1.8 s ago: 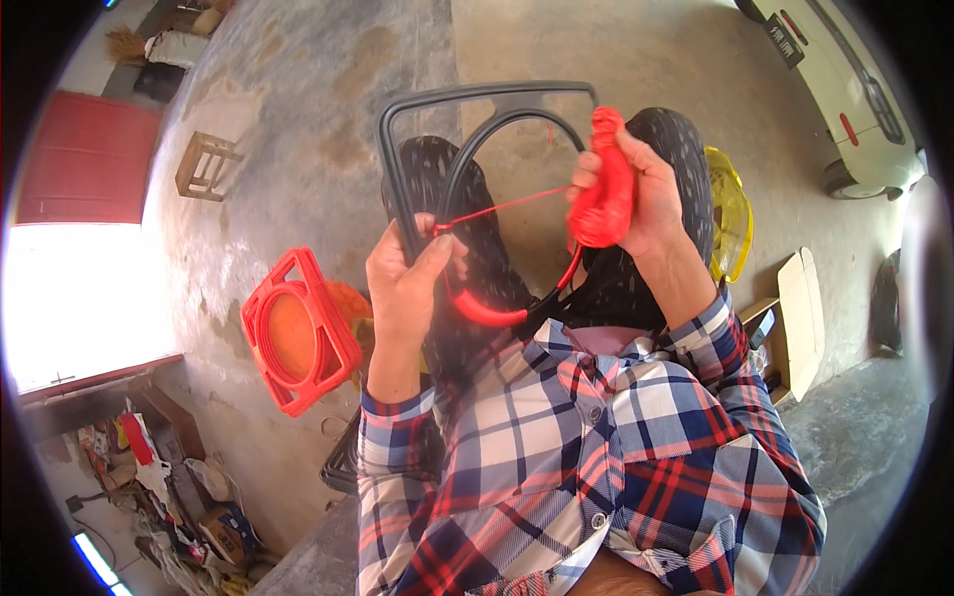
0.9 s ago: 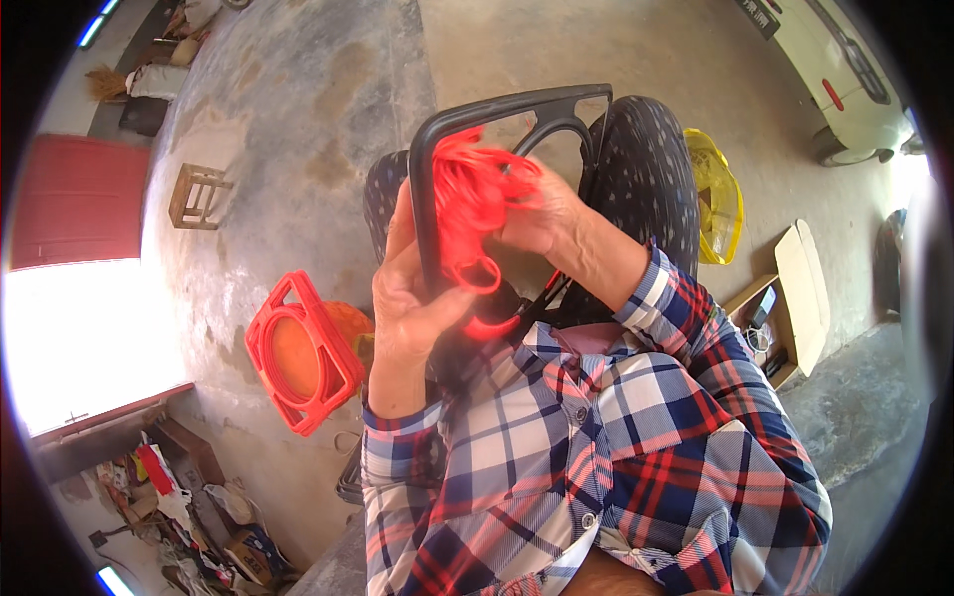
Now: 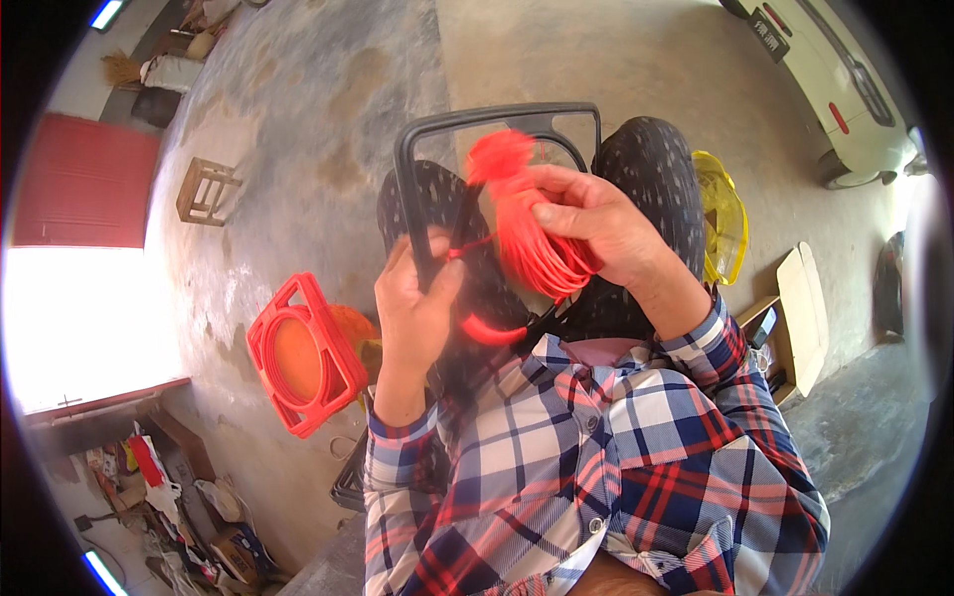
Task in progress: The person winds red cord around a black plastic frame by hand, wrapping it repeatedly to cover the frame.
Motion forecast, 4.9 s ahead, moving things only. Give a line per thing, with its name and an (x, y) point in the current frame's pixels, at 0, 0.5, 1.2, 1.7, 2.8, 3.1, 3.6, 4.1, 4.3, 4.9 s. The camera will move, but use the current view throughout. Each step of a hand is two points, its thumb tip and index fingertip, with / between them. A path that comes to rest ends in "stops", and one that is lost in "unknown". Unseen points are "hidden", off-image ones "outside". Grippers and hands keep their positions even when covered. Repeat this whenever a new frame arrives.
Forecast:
black plastic frame with inner ring: (499, 235) (521, 238) (502, 236) (500, 237) (501, 237) (499, 237) (519, 235) (521, 243) (529, 241) (504, 235)
bundle of red cord: (529, 221) (499, 240) (551, 259) (559, 196) (588, 239) (600, 215) (501, 228) (491, 237) (506, 232) (570, 254)
left hand: (455, 256)/(450, 246) (491, 292)/(488, 219) (460, 263)/(445, 228) (454, 263)/(451, 243) (463, 266)/(455, 234) (452, 256)/(441, 231) (482, 265)/(484, 210) (479, 311)/(478, 232) (495, 302)/(492, 216) (461, 258)/(446, 226)
right hand: (537, 192)/(516, 182) (519, 178)/(489, 195) (596, 254)/(537, 230) (576, 169)/(548, 150) (620, 232)/(570, 209) (607, 178)/(573, 182) (508, 207)/(496, 183) (519, 177)/(479, 207) (511, 165)/(480, 184) (615, 196)/(550, 185)

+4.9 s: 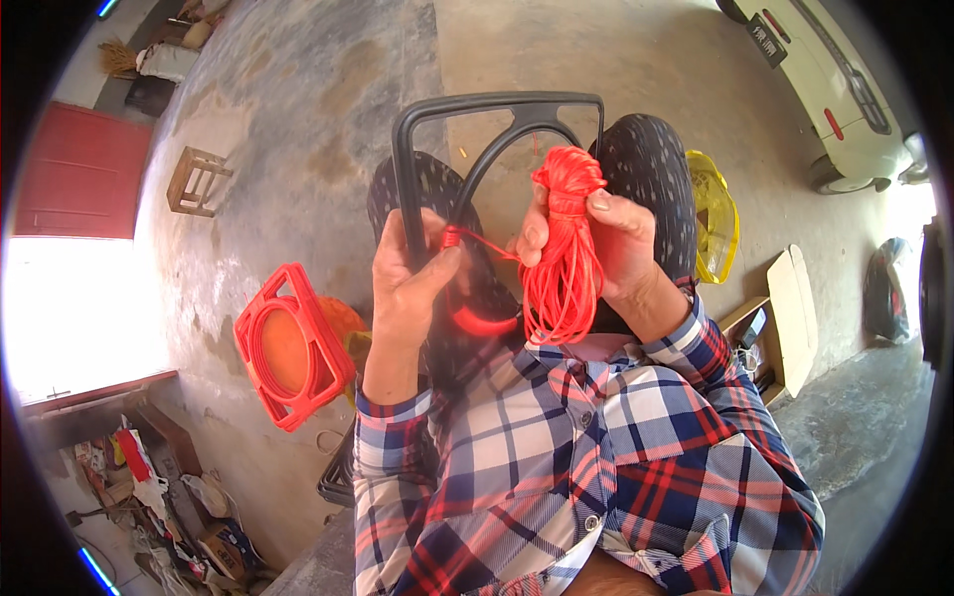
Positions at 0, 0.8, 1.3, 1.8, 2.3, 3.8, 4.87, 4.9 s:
bundle of red cord: (566, 246) (491, 234) (495, 182) (696, 243) (499, 212) (517, 228) (598, 240) (602, 231)
left hand: (455, 249)/(440, 216) (477, 251)/(468, 196) (475, 282)/(472, 238) (436, 251)/(426, 219) (476, 252)/(472, 206) (470, 255)/(464, 213) (452, 246)/(439, 216) (445, 247)/(432, 218)
right hand: (613, 189)/(548, 177) (505, 196)/(487, 177) (540, 168)/(517, 165) (727, 206)/(673, 219) (501, 202)/(493, 173) (525, 215)/(509, 173) (617, 208)/(572, 214) (618, 192)/(578, 195)

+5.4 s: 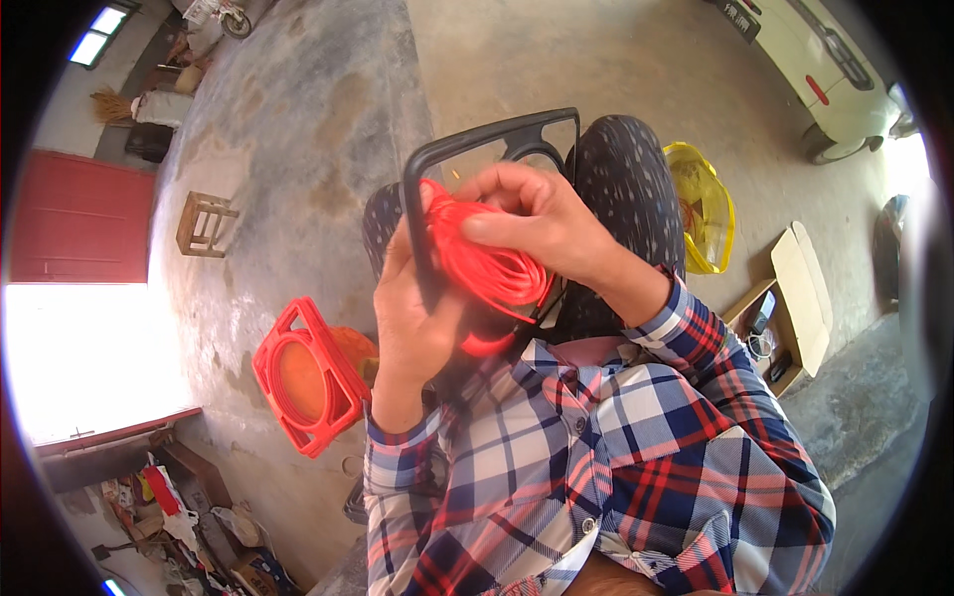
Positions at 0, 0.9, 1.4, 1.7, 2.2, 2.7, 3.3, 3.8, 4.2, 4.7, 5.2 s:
black plastic frame with inner ring: (492, 246) (479, 249) (458, 252) (482, 248) (507, 253) (469, 250) (477, 250) (498, 255) (506, 255) (472, 253) (489, 251)
bundle of red cord: (480, 250) (562, 236) (631, 230) (491, 257) (495, 248) (664, 230) (551, 233) (484, 258) (488, 240) (627, 276) (497, 251)
left hand: (473, 278)/(461, 223) (446, 289)/(437, 263) (413, 279)/(399, 247) (445, 275)/(435, 246) (478, 323)/(475, 248) (431, 282)/(423, 255) (439, 282)/(431, 256) (472, 309)/(452, 235) (481, 318)/(479, 255) (436, 285)/(422, 249) (456, 289)/(451, 253)
right hand: (477, 215)/(468, 206) (587, 197)/(551, 205) (640, 186)/(605, 209) (511, 230)/(492, 194) (494, 194)/(465, 203) (694, 199)/(656, 230) (568, 211)/(535, 193) (497, 189)/(475, 215) (489, 175)/(457, 190) (678, 269)/(604, 255) (508, 233)/(489, 211)

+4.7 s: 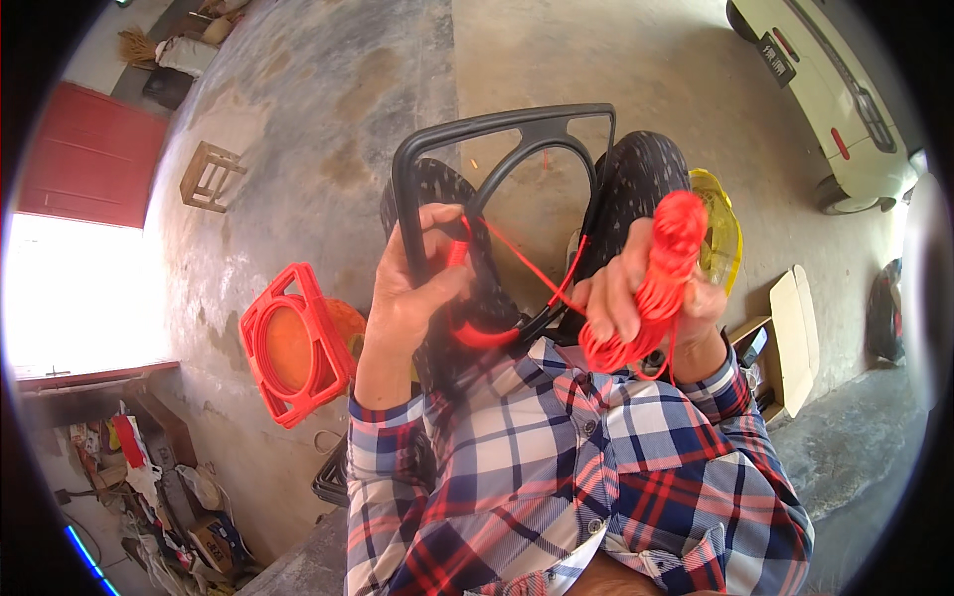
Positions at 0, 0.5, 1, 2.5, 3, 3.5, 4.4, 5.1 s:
black plastic frame with inner ring: (501, 238) (518, 239) (542, 244) (543, 243) (503, 234) (522, 234) (529, 241) (495, 235)
bundle of red cord: (659, 283) (531, 239) (527, 243) (529, 237) (609, 267) (529, 238) (505, 226) (558, 218)
left hand: (460, 264)/(448, 226) (479, 272)/(479, 235) (507, 294)/(507, 223) (510, 302)/(504, 218) (463, 263)/(453, 221) (492, 278)/(466, 216) (503, 292)/(498, 228) (450, 283)/(442, 211)
right hand: (708, 284)/(639, 260) (547, 223)/(528, 199) (530, 175)/(497, 179) (539, 169)/(513, 185) (661, 200)/(600, 210) (526, 230)/(521, 187) (526, 164)/(503, 170) (650, 172)/(596, 164)

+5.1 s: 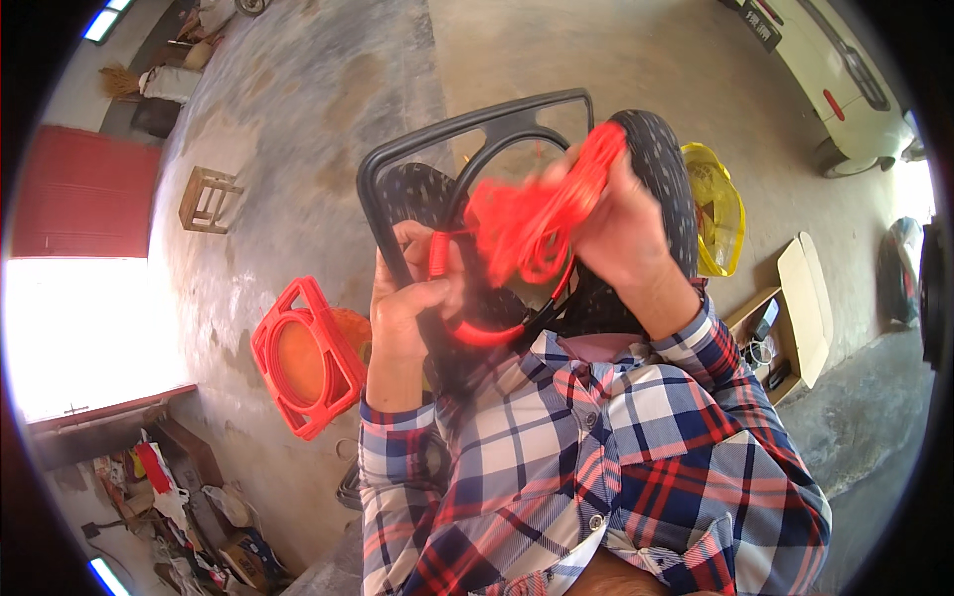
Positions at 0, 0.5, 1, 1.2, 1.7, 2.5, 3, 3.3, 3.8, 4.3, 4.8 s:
black plastic frame with inner ring: (483, 234) (450, 240) (507, 244) (532, 252) (440, 240) (429, 249) (421, 244) (430, 244) (478, 229) (474, 229) (438, 233)
bundle of red cord: (543, 212) (547, 183) (494, 279) (520, 271) (757, 268) (712, 243) (698, 248) (683, 232) (472, 251) (450, 303) (558, 213)
left hand: (443, 287)/(428, 216) (341, 278)/(397, 239) (419, 260)/(455, 232) (430, 262)/(475, 238) (368, 266)/(384, 241) (350, 264)/(386, 265) (333, 260)/(372, 256) (346, 259)/(382, 258) (406, 260)/(442, 236) (363, 293)/(415, 247) (359, 275)/(403, 259)
right hand: (633, 154)/(576, 152) (577, 164)/(546, 136) (520, 200)/(494, 214) (505, 195)/(469, 200) (783, 186)/(757, 227) (726, 174)/(699, 202) (713, 179)/(686, 209) (694, 169)/(669, 192) (467, 250)/(460, 214) (492, 194)/(464, 213) (578, 156)/(539, 158)

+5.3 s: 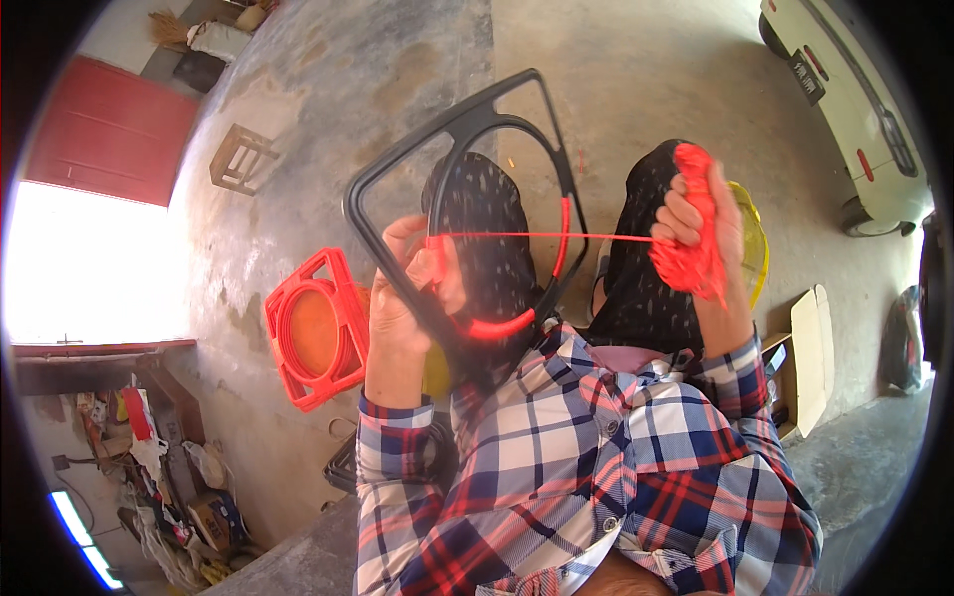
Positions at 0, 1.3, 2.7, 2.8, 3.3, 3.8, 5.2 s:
black plastic frame with inner ring: (477, 226) (488, 229) (515, 231) (496, 229) (483, 229) (521, 229) (529, 229)
bundle of red cord: (693, 226) (673, 227) (597, 241) (684, 239) (654, 239) (514, 261) (535, 263)
left hand: (416, 253)/(415, 223) (425, 259)/(447, 230) (424, 257)/(478, 239) (439, 253)/(448, 212) (421, 248)/(426, 220) (454, 236)/(483, 219) (437, 227)/(481, 214)
right hand: (723, 167)/(688, 191) (722, 186)/(665, 185) (631, 186)/(592, 179) (714, 183)/(662, 185) (666, 179)/(633, 184) (538, 211)/(524, 203) (542, 254)/(529, 210)

